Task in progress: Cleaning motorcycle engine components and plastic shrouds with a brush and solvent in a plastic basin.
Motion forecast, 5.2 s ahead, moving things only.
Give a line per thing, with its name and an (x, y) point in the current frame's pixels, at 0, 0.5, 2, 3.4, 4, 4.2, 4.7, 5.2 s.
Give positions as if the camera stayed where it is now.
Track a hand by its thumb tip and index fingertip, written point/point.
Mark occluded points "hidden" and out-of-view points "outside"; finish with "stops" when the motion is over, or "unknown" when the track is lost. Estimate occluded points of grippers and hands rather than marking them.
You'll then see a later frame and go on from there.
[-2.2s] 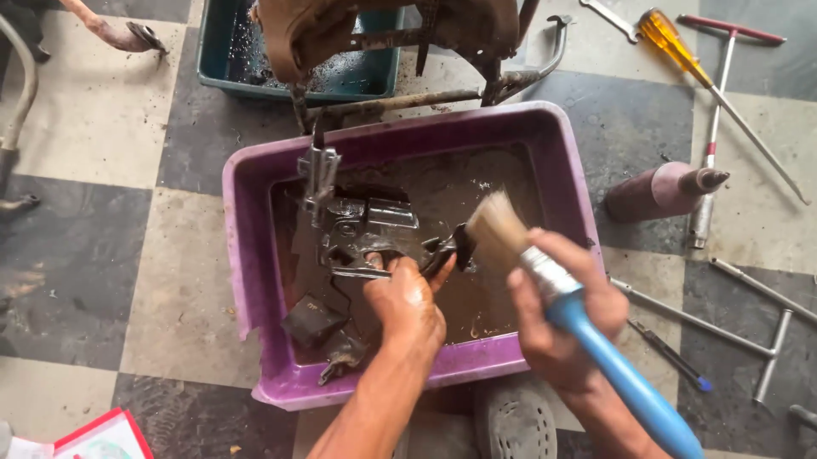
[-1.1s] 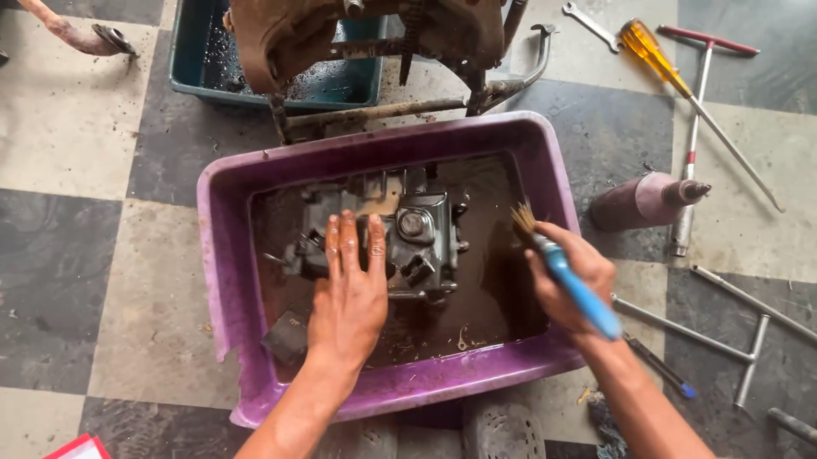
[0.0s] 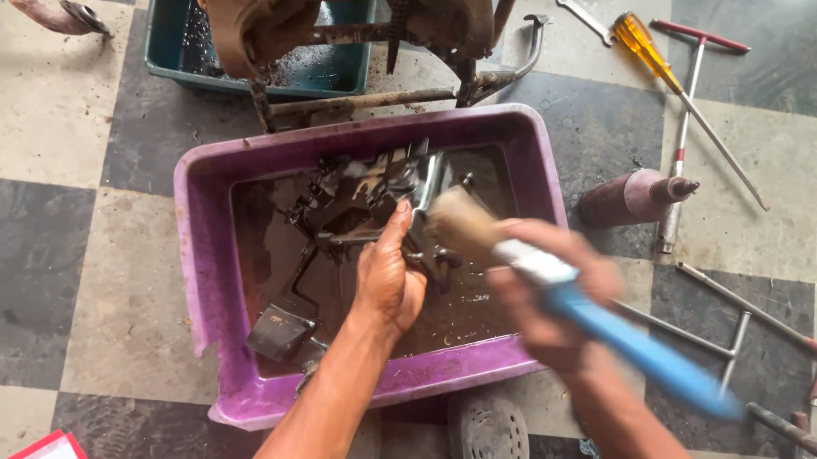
blue-handled paintbrush: (564, 296) (476, 339) (496, 300) (479, 292) (470, 356) (535, 270) (536, 298) (472, 390)
black plastic engine shroud: (380, 214) (346, 204) (321, 225) (342, 241) (346, 239) (338, 262) (362, 241) (364, 223)
left hand: (396, 204)/(423, 208) (381, 231)/(408, 230) (330, 253)/(314, 237) (356, 259)/(347, 274) (362, 266)/(358, 274) (335, 260)/(332, 258) (342, 232)/(340, 221) (350, 222)/(350, 214)
right hand: (492, 271)/(499, 237) (462, 322)/(459, 300) (488, 291)/(477, 262) (468, 294)/(457, 273) (430, 330)/(433, 309) (489, 259)/(492, 238) (489, 283)/(495, 254) (449, 349)/(440, 332)

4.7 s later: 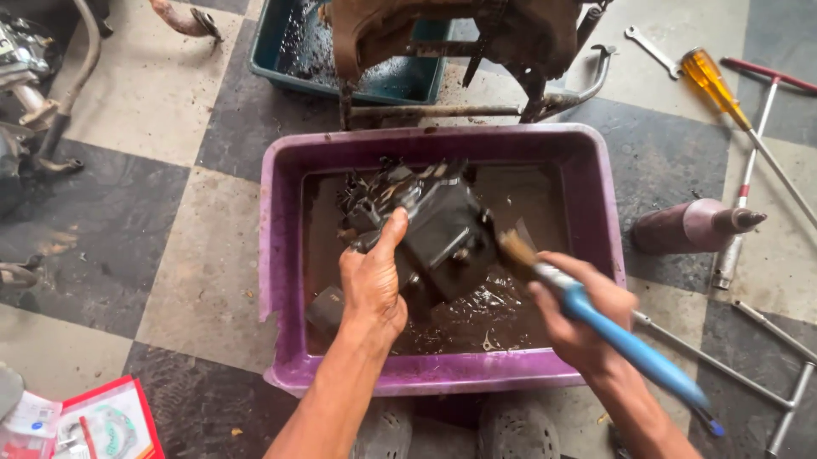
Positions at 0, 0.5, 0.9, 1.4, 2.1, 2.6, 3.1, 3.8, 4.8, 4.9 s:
blue-handled paintbrush: (577, 302) (508, 375) (486, 354) (610, 294) (645, 321) (555, 320) (553, 344) (634, 263) (485, 266) (492, 300)
black plastic engine shroud: (419, 229) (421, 215) (403, 192) (404, 225) (456, 228) (487, 267) (496, 259) (472, 267) (437, 250) (439, 246)
left hand: (404, 217)/(401, 211) (410, 212)/(409, 207) (387, 197)/(397, 206) (382, 208)/(387, 221) (448, 323)/(435, 309) (448, 361)/(433, 313) (445, 361)/(418, 321) (444, 343)/(412, 290) (421, 269)/(405, 210) (417, 265)/(401, 210)
right hand: (532, 284)/(540, 257) (488, 337)/(483, 314) (474, 340)/(465, 313) (549, 266)/(557, 245) (571, 296)/(584, 257) (515, 302)/(505, 291) (504, 312)/(504, 298) (589, 238)/(606, 214) (467, 264)/(468, 231) (468, 295)/(460, 263)

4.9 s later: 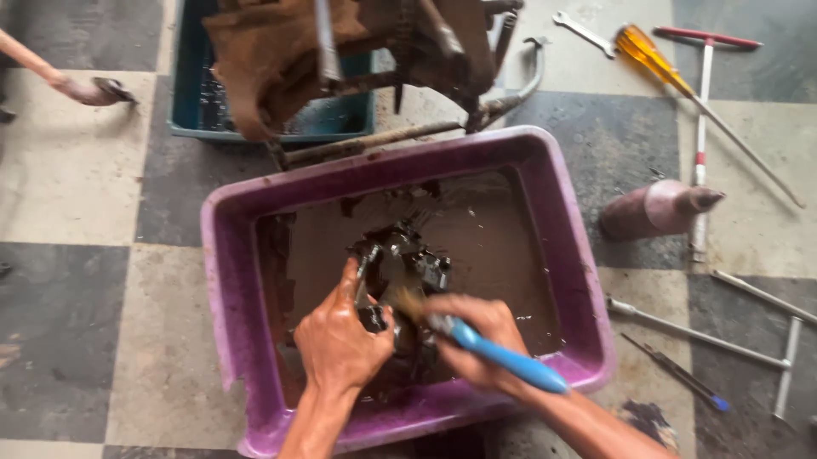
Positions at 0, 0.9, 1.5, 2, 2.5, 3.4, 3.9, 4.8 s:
blue-handled paintbrush: (466, 335) (496, 348) (486, 352) (486, 321) (490, 335) (464, 342) (479, 306) (483, 237)
black plastic engine shroud: (402, 287) (389, 288) (399, 294) (404, 294) (402, 292) (387, 286) stops
left hand: (384, 312)/(354, 258) (374, 303)/(345, 257) (379, 301)/(350, 256) (378, 305)/(353, 262) (375, 305)/(350, 266) (362, 296)/(336, 261) (357, 289)/(333, 255) (374, 306)/(329, 261)
right hand: (440, 334)/(425, 303) (456, 351)/(451, 319) (461, 346)/(457, 315) (459, 314)/(460, 290) (454, 344)/(446, 322) (443, 335)/(439, 322) (442, 312)/(441, 300) (443, 245)/(448, 225)

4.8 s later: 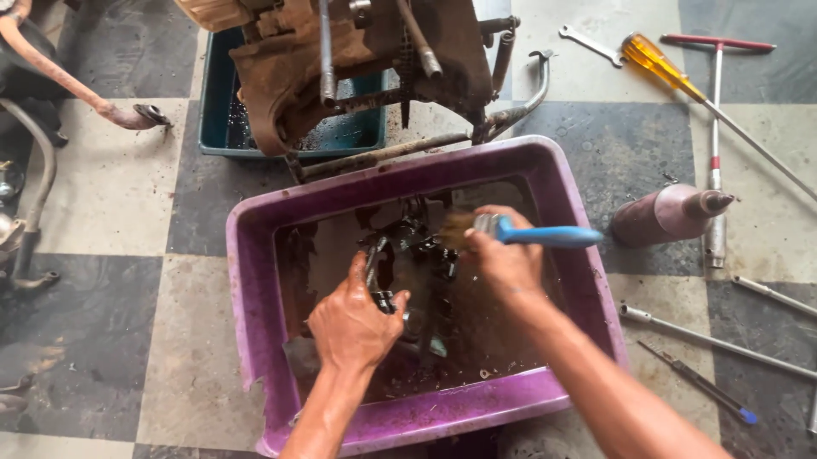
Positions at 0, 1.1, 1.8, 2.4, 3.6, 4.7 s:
blue-handled paintbrush: (507, 231) (634, 276) (554, 277) (566, 289) (523, 335) (560, 343)
black plastic engine shroud: (411, 280) (427, 289) (456, 342) (420, 306) (385, 290) (420, 285)
left hand: (401, 296)/(359, 253) (404, 334)/(388, 275) (413, 364)/(422, 297) (413, 290)/(443, 242) (463, 318)/(470, 281) (455, 369)/(427, 339)
right hand: (467, 238)/(472, 219) (558, 267)/(572, 230) (541, 275)/(540, 245) (514, 274)/(522, 239) (526, 332)/(522, 301) (509, 338)/(507, 322)

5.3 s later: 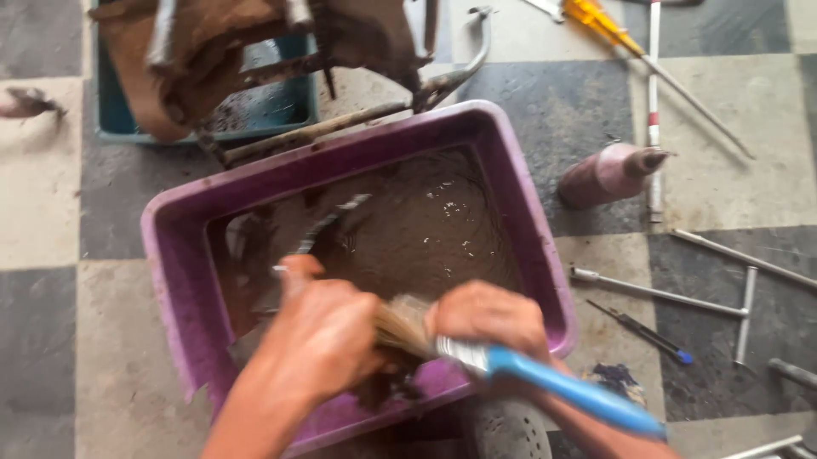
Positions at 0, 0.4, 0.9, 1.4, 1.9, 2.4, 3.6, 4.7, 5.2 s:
blue-handled paintbrush: (500, 363) (501, 337) (509, 365) stops
black plastic engine shroud: (342, 287) (356, 281) (387, 331) (379, 336) (369, 340) (376, 386) (351, 302) (322, 369) (350, 308)
pinkish squeeze bottle with nozzle: (606, 176) (606, 176) (606, 176) (597, 175) (602, 182) (370, 345) (538, 277) (446, 190) (564, 143)
left hand: (370, 357)/(358, 346) (354, 373)/(362, 350) (327, 398)/(369, 368) (373, 452)/(320, 361) (358, 399)/(331, 358) (341, 361)/(337, 322) (295, 355)/(303, 219) (237, 458)/(270, 331) (351, 453)/(380, 385)
right hand: (450, 319)/(448, 312) (494, 335)/(469, 304) (611, 320)/(578, 278) (633, 167)/(569, 195) (616, 235)/(548, 193) outside/(317, 306) (458, 344)/(476, 332) (380, 268)/(407, 156) (446, 286)/(460, 206)

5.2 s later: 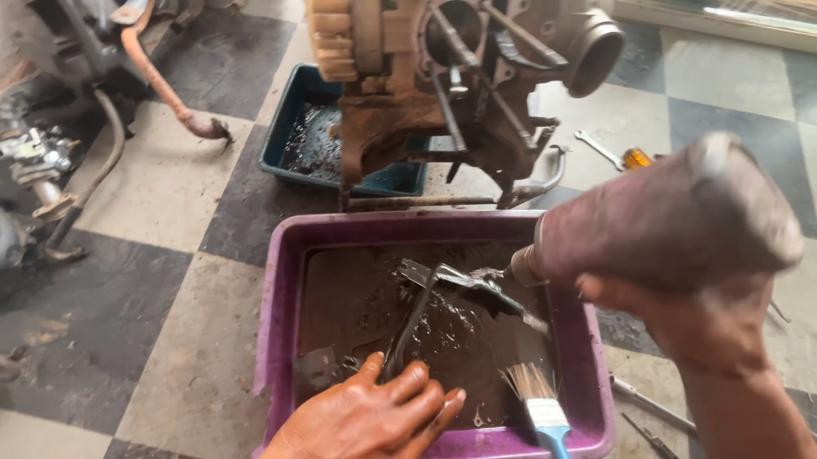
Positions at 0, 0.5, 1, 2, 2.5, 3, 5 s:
black plastic engine shroud: (453, 319) (478, 339) (480, 352) (465, 350) (493, 318) (450, 298) (412, 314)
pinkish squeeze bottle with nozzle: (664, 223) (697, 301) (724, 291) (701, 283) (695, 281) (644, 320) (649, 320)
left hand: (417, 442)/(455, 391) (408, 408)/(446, 412) (411, 413)/(467, 430) (416, 408)/(413, 398) (430, 423)/(485, 375) (421, 420)/(467, 337) (326, 354)/(330, 333)
right hand: (579, 285)/(599, 242) (659, 370)/(666, 245) (674, 358)/(648, 278) unknown

